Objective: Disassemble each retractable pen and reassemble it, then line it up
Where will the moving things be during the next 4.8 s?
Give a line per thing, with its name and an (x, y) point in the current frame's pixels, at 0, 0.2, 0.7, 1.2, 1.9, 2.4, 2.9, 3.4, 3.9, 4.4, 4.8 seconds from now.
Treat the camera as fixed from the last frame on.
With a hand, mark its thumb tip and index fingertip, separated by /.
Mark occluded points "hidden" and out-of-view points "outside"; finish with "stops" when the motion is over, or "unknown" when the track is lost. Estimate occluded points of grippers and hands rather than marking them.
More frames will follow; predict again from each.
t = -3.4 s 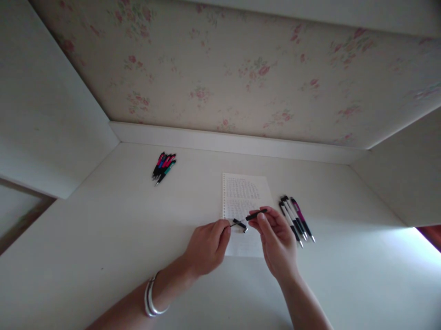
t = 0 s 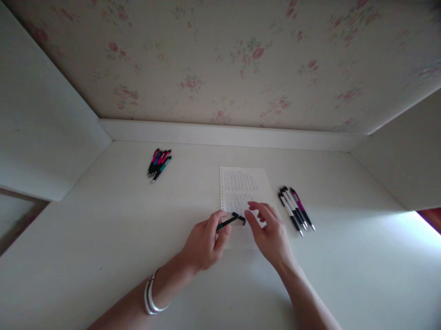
green retractable pen: (221, 225) (225, 222) (221, 225) (224, 227) (224, 227) (223, 224) (225, 223) (227, 225) (230, 225) (232, 228) (231, 229)
black rubber pen grip: (238, 216) (239, 216) (251, 205) (253, 212) (234, 222) (229, 220) (231, 220) (234, 222) (235, 222) (238, 227) (237, 227)
silver pen tip cone: (244, 223) (244, 223) (244, 223) (244, 223) (244, 223) (244, 223) (246, 217) (249, 217) (252, 217) (246, 226) (246, 225)
left hand: (228, 227)/(228, 217) (227, 225)/(229, 224) (226, 226)/(227, 222) (229, 228)/(228, 225) (233, 233)/(231, 222) (228, 227)/(230, 220) (229, 226)/(230, 222) (231, 228)/(230, 223) (232, 229)/(231, 224) (232, 233)/(232, 229) (232, 233)/(232, 229)
right hand: (247, 212)/(246, 205) (240, 218)/(235, 213) (256, 208)/(251, 206) (253, 215)/(249, 210) (235, 226)/(235, 216) (250, 218)/(243, 211) (249, 219)/(242, 213) (251, 220)/(247, 217) (252, 219)/(248, 217) (247, 226)/(241, 230) (247, 226)/(244, 228)

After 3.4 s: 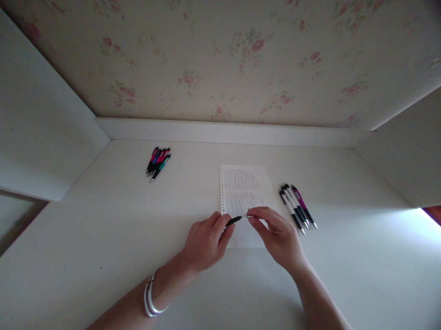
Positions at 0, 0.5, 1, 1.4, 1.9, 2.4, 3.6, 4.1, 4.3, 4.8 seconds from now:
green retractable pen: (227, 224) (230, 224) (232, 227) (231, 228) (233, 228) (234, 229) (256, 260) (258, 257) (291, 250) (270, 218)
black rubber pen grip: (234, 221) (235, 221) (238, 226) (237, 226) (238, 227) (239, 228) hidden hidden hidden hidden
silver pen tip cone: (249, 216) (253, 216) (246, 225) (246, 224) hidden hidden hidden hidden hidden hidden
left hand: (231, 227)/(230, 222) (232, 228)/(231, 223) (232, 232)/(233, 228) (232, 232)/(232, 228) (234, 233)/(233, 230) (234, 233)/(234, 231) (261, 321)/(266, 272) (266, 328)/(264, 270) (263, 292)/(256, 254) (248, 261)/(246, 265)
right hand: (252, 218)/(247, 216) (252, 218)/(248, 216) (247, 225)/(242, 229) (247, 225)/(244, 227) (246, 223)/(245, 231) (246, 222)/(246, 233) (245, 230)/(251, 240) (243, 227)/(249, 236) (263, 214)/(250, 210) (251, 212)/(251, 219)

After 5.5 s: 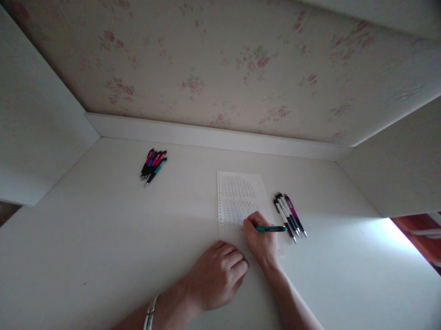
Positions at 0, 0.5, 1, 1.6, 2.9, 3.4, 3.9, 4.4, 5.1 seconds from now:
green retractable pen: (266, 229) (246, 257) (247, 248) (313, 212) (311, 217) stops
bunch of colorful pens: (154, 165) (154, 165) (154, 165) (154, 165) (164, 175) (171, 188) (166, 198) (172, 200) (172, 200)
pink retractable pen: hidden hidden hidden hidden hidden hidden (155, 190) (205, 230) (246, 251)
left hand: (245, 272)/(243, 275) (256, 293)/(257, 264) (250, 279)/(256, 265) (213, 226)/(215, 218) (171, 181)/(164, 172) (175, 188)/(171, 186) (157, 191)/(159, 184) (209, 229)/(200, 206) (254, 268)/(250, 269)
right hand: (248, 221)/(249, 228) (233, 225)/(228, 221) (233, 223)/(232, 219) (307, 230)/(307, 222) (318, 227)/(311, 222) (320, 227)/(313, 221) (335, 230)/(327, 224) (292, 241)/(283, 235) (254, 219)/(245, 212)

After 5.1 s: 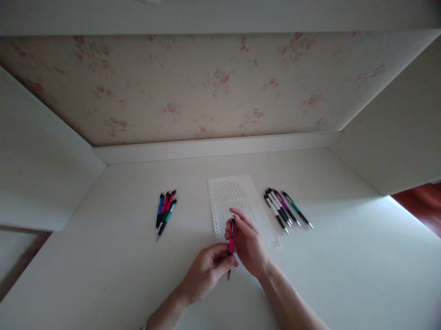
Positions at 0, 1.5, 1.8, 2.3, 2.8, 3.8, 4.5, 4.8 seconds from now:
pink retractable pen: (232, 245) (195, 240) (196, 238) (195, 237) (190, 236) (193, 246) (192, 242) (213, 246)
silver pen tip cone: hidden hidden (221, 241) (224, 236) (228, 224) stops
black rubber pen grip: hidden hidden hidden hidden (209, 230) (211, 238) (239, 211) (237, 214)
left hand: (238, 258)/(238, 260) (213, 232)/(215, 249) (212, 229)/(213, 247) (213, 229)/(213, 247) (209, 227)/(212, 234) (218, 236)/(210, 239) (208, 233)/(208, 224) (222, 258)/(211, 218)
right hand: (236, 216)/(230, 211) (220, 243)/(217, 253) (217, 246)/(215, 235) (220, 240)/(218, 235) (229, 228)/(225, 227) (218, 238)/(213, 237) (245, 215)/(244, 214) (244, 219)/(239, 216)

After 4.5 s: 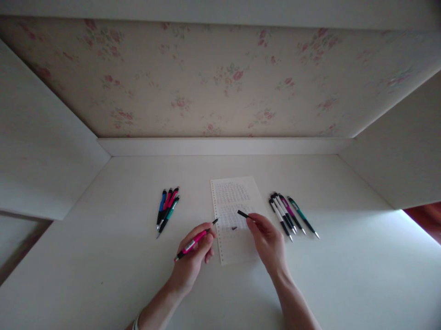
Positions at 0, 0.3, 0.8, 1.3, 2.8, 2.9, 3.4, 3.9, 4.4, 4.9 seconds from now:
pink retractable pen: (194, 243) (215, 249) (213, 251) (225, 248) (223, 256) (223, 256) (222, 255) (222, 256) stops
black plastic pen tube: (214, 223) (213, 217) (218, 222) (229, 233) (231, 235) (231, 235) (231, 234) (232, 235) (232, 234) (230, 238)
left hand: (210, 236)/(211, 225) (223, 262)/(215, 220) (213, 242)/(220, 226) (230, 250)/(226, 240) (225, 242)/(227, 256) (224, 243)/(228, 254) (224, 243)/(226, 253) (225, 243)/(227, 254) (226, 244)/(228, 251) (224, 246)/(221, 263)
right hand: (249, 219)/(248, 217) (247, 223)/(242, 220) (247, 223)/(243, 220) (227, 232)/(226, 232) (231, 238)/(235, 217) (229, 238)/(235, 219) (232, 237)/(235, 218) (232, 237)/(236, 213) (233, 237)/(236, 212) (234, 241)/(234, 212)

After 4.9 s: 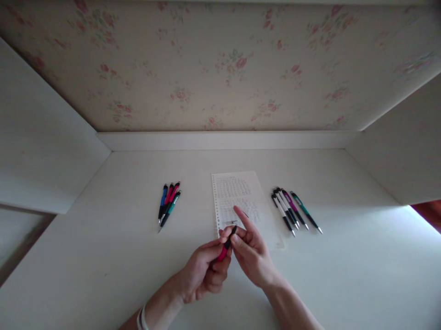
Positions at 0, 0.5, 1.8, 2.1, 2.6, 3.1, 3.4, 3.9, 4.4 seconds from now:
black plastic pen tube: (232, 233) (232, 228) (256, 215) (251, 212) stops
small metal pen spring: hidden hidden hidden hidden (233, 228) (239, 219) (237, 219) hidden hidden
thin ink refill: hidden hidden (233, 236) (233, 235) (230, 235) (231, 232) (231, 232) (224, 228) (256, 212)
left hand: (226, 241)/(222, 257) (226, 237)/(227, 251) (228, 243)/(232, 251) (228, 242)/(231, 251) (227, 239)/(230, 248) (227, 240)/(230, 250) (227, 241)/(229, 249) (225, 234)/(224, 245) (227, 240)/(231, 240)
right hand: (236, 236)/(236, 207) (232, 232)/(230, 215) (254, 214)/(252, 212) (253, 213)/(250, 211) (233, 228)/(236, 215) (243, 219)/(238, 217) (241, 219)/(236, 217) (229, 240)/(218, 235) (254, 217)/(252, 211)

